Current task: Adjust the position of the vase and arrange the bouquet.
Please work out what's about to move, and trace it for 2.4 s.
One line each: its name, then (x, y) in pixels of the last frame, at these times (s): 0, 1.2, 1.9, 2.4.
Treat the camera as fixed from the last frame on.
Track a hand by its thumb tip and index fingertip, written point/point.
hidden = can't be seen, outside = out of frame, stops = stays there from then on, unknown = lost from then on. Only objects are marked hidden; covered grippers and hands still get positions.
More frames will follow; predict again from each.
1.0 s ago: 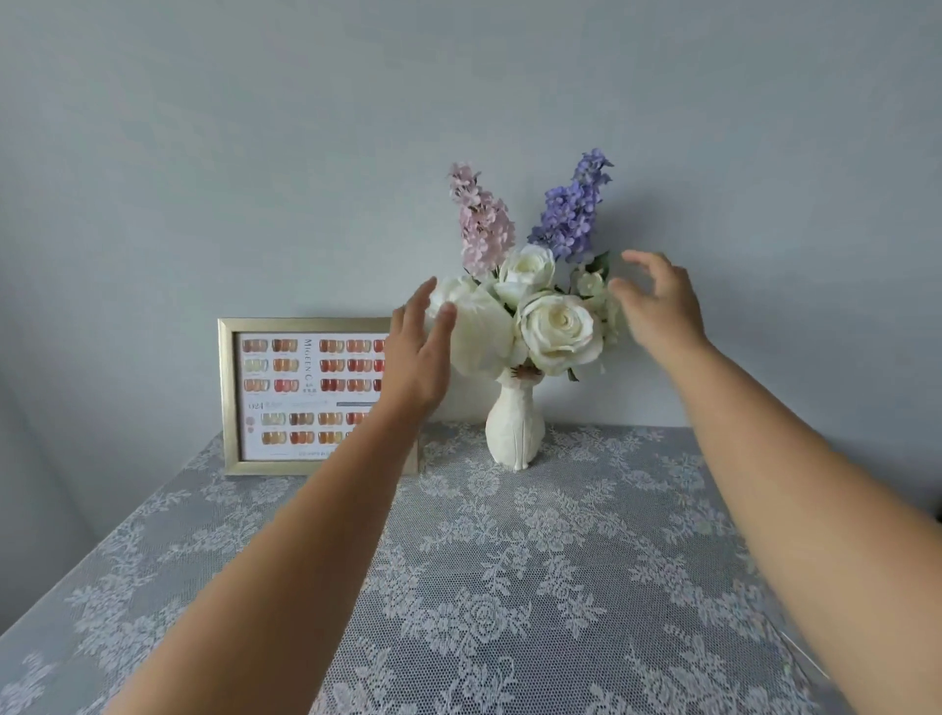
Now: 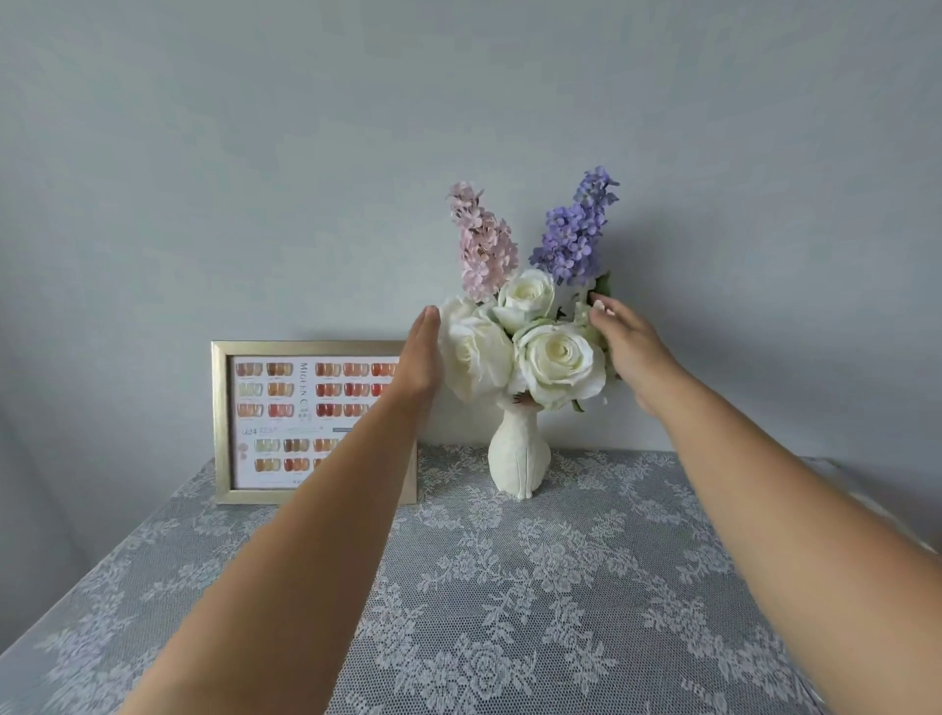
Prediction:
left hand: (434, 309)/(442, 317) (439, 306)/(466, 308) (450, 309)/(470, 320) (502, 249)/(487, 224)
right hand: (590, 309)/(586, 294) (621, 305)/(610, 287) (592, 333)/(575, 325) (560, 254)/(572, 226)

